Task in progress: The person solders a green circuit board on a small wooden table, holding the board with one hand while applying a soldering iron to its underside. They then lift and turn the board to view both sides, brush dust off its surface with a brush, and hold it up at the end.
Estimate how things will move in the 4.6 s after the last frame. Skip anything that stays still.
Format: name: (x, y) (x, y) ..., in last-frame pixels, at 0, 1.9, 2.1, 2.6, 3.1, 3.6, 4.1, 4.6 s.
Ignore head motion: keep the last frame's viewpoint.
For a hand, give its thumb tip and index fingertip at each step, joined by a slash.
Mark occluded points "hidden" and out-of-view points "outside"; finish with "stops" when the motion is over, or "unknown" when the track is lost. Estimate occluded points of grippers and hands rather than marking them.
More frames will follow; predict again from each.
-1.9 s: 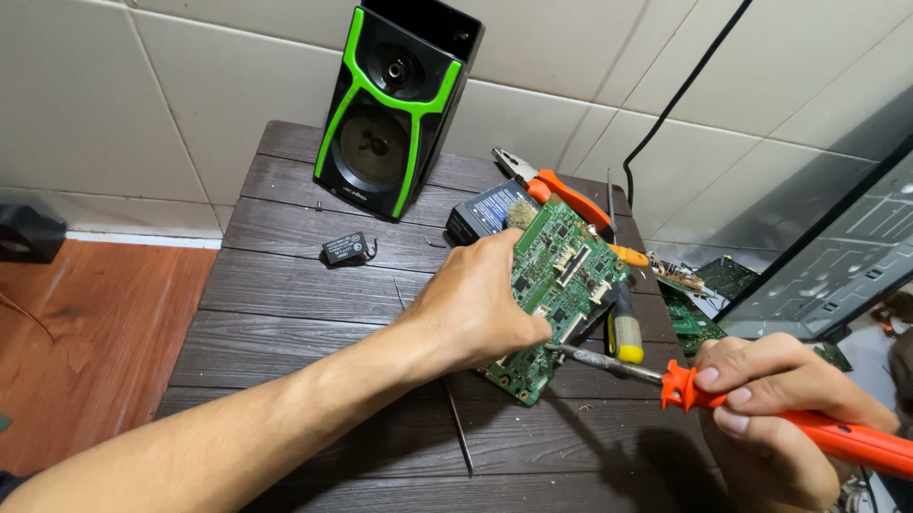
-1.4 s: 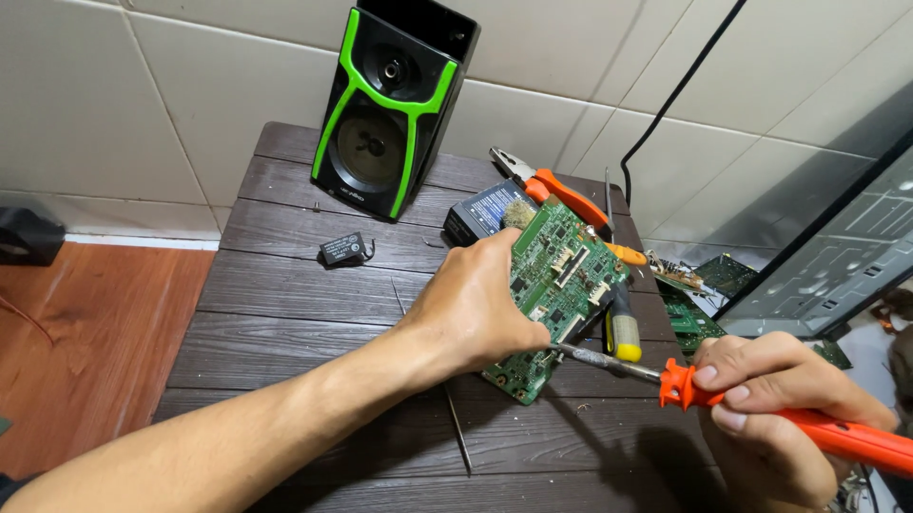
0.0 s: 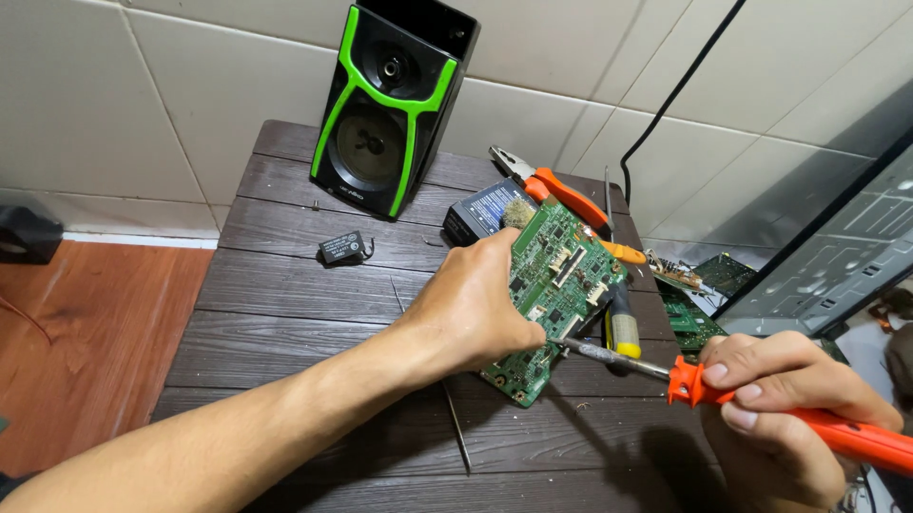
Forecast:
green circuit board: (549, 299) (553, 326) (528, 302) (549, 311) (586, 318) (552, 279) (592, 278) (591, 285)
orange-handled soldering iron: (740, 398) hidden (827, 503) (642, 495) hidden hidden hidden hidden
left hand: (528, 334)/(528, 283) (537, 329)/(535, 314) (512, 321)/(508, 304) (529, 339)/(532, 306) (554, 347)/(565, 301) (521, 312)/(532, 254) (538, 307)/(543, 267) (532, 307)/(532, 253)

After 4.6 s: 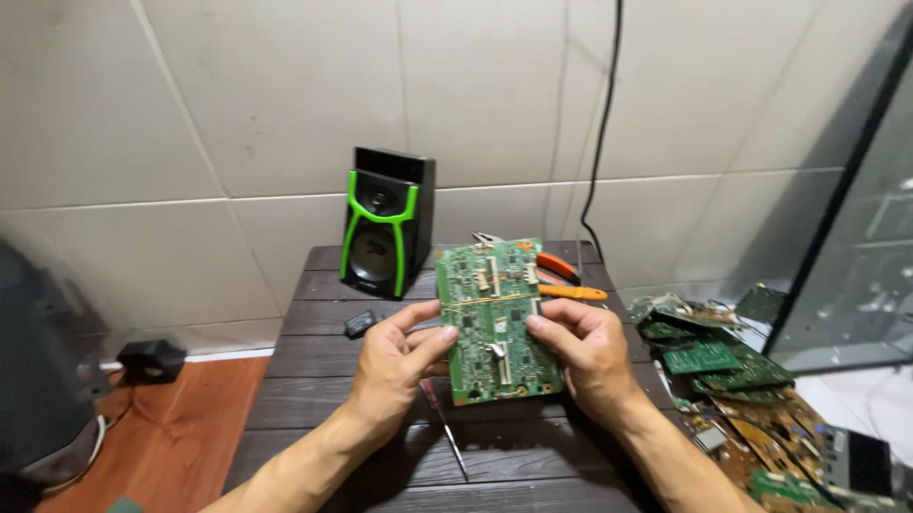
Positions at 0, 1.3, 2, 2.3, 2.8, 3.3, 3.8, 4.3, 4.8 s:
green circuit board: (498, 321) (492, 333) (485, 322) (486, 329) (486, 329) (454, 311) (453, 302) (446, 333) (454, 333)
orange-handled paintbrush: (553, 291) (553, 291) (553, 291) (553, 291) (553, 291) (553, 291) (536, 280) (543, 256) (590, 287)
left hand: (449, 338)/(457, 306) (469, 352)/(489, 349) (465, 351)/(481, 349) (465, 351)/(482, 345) (458, 341)/(474, 337) (431, 334)/(445, 316) (437, 335)/(447, 319) (445, 328)/(450, 336) (452, 334)/(450, 349)
right hand: (536, 327)/(525, 320) (529, 332)/(517, 327) (527, 340)/(520, 330) (527, 341)/(519, 333) (540, 326)/(525, 315) (547, 309)/(538, 294) (547, 285)/(545, 277) (563, 289)/(536, 239) (586, 288)/(577, 278)

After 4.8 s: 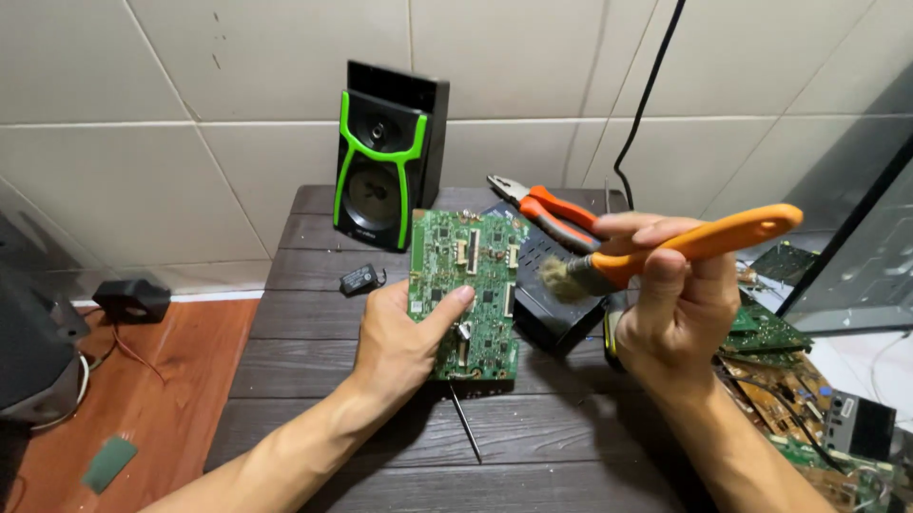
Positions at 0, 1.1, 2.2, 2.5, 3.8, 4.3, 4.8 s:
green circuit board: (465, 295) (463, 295) (468, 287) (491, 253) (489, 263) (489, 265) (463, 247)
orange-handled paintbrush: (659, 252) (612, 304) (583, 295) (636, 283) (645, 294) (610, 286) (649, 297)
left hand: (463, 298)/(460, 314) (463, 296)/(463, 307) (470, 290)/(465, 305) (499, 254)/(489, 271) (494, 260)/(480, 286) (491, 264)/(483, 284) (472, 243)/(464, 266)
right hand: (655, 255)/(637, 238) (565, 294)/(585, 285) (546, 302)/(548, 283) (577, 262)/(599, 248) (594, 272)/(589, 271) (561, 278)/(554, 279) (593, 274)/(592, 266)

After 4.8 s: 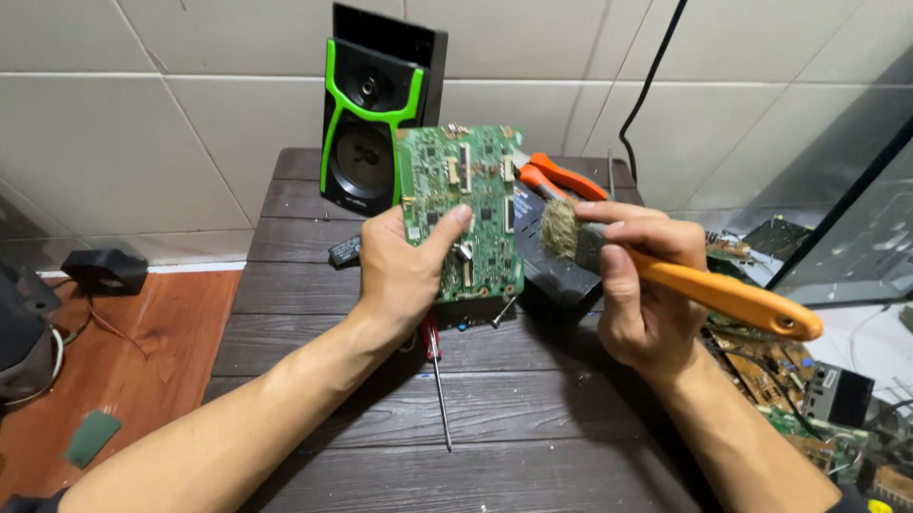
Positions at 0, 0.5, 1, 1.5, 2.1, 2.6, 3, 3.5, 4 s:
green circuit board: (459, 215) (439, 194) (432, 195) (440, 193) (473, 216) (477, 219) (480, 215) (502, 225) (511, 221)
orange-handled paintbrush: (663, 272) (585, 301) (596, 312) (587, 288) (666, 273) (626, 263) (645, 246) (644, 275) (628, 247)
left hand: (470, 210)/(461, 236) (450, 183)/(449, 220) (443, 182)/(442, 219) (449, 188)/(450, 214) (485, 213)/(476, 232) (489, 220)/(481, 233) (488, 217)/(484, 227) (508, 229)/(501, 244) (510, 242)/(501, 244)
right hand: (603, 245)/(601, 237) (526, 283)/(531, 279) (530, 293)/(523, 286) (537, 277)/(529, 272) (605, 243)/(600, 233) (573, 242)/(564, 239) (596, 228)/(582, 225) (558, 258)/(578, 223) (560, 249)/(571, 242)

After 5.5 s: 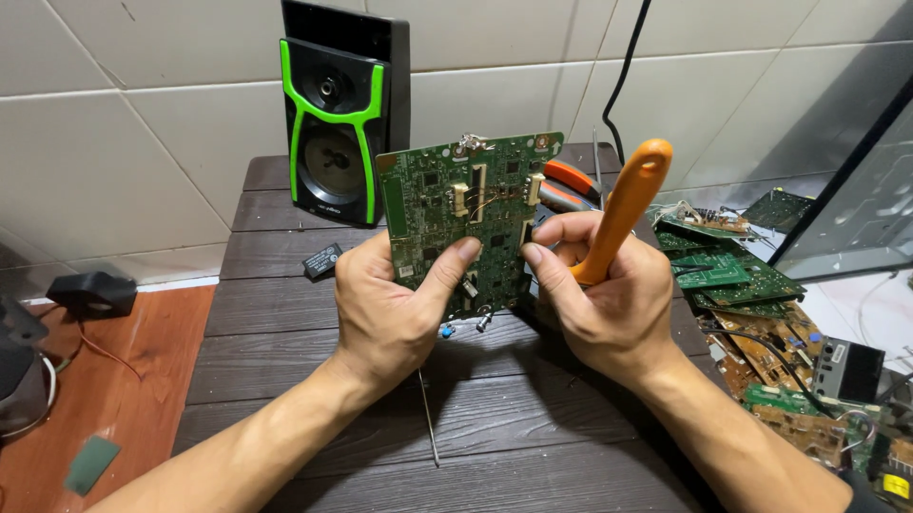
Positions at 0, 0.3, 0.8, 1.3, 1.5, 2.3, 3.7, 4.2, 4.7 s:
green circuit board: (468, 228) (464, 226) (478, 231) (470, 230) (463, 232) (473, 249) stops
orange-handled paintbrush: (603, 248) (602, 250) (610, 248) (618, 258) (625, 258) (624, 269) (603, 264) (593, 251) (584, 250)
left hand: (468, 246)/(463, 248) (468, 244)/(462, 248) (477, 252)/(474, 252) (470, 249)/(465, 250) (461, 249)/(460, 248) (462, 253)/(473, 240) (471, 261)/(463, 269) stops
right hand: (536, 246)/(541, 240) (536, 248)/(539, 238) (535, 248)/(545, 230) (540, 251)/(548, 236) (526, 276)/(557, 249) (522, 290)/(545, 273) (525, 271)/(530, 258) (521, 279)/(530, 276) (516, 278)/(527, 281)

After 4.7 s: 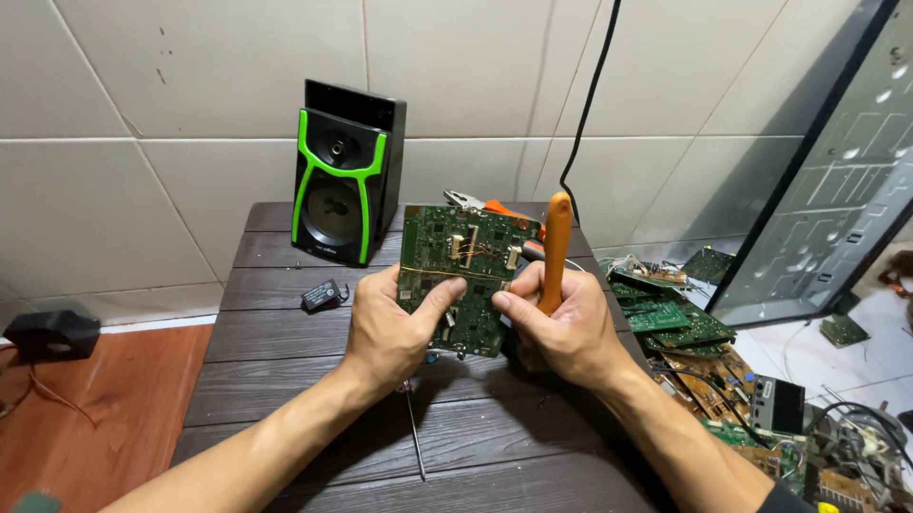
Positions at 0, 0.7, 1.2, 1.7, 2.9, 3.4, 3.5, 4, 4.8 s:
green circuit board: (464, 281) (470, 284) (470, 295) (473, 298) (467, 302) (469, 311) (468, 306) (476, 293) (480, 293)
orange-handled paintbrush: (552, 281) (571, 280) (570, 278) (571, 282) (567, 285) (566, 286) (568, 284) (570, 275) (574, 274)
left hand: (460, 284)/(455, 295) (466, 289)/(457, 301) (471, 290)/(464, 306) (479, 290)/(471, 303) (464, 275)/(458, 323) (465, 270)/(452, 327) (466, 274)/(447, 329) (491, 292)/(474, 314) (477, 306)/(468, 318)
right hand: (500, 302)/(508, 306) (516, 290)/(516, 283) (518, 283)/(519, 287) (519, 284)/(520, 287) (517, 288)/(519, 286) (518, 291)/(515, 290) (518, 288)/(516, 289) (520, 274)/(516, 289) (526, 273)/(524, 275)

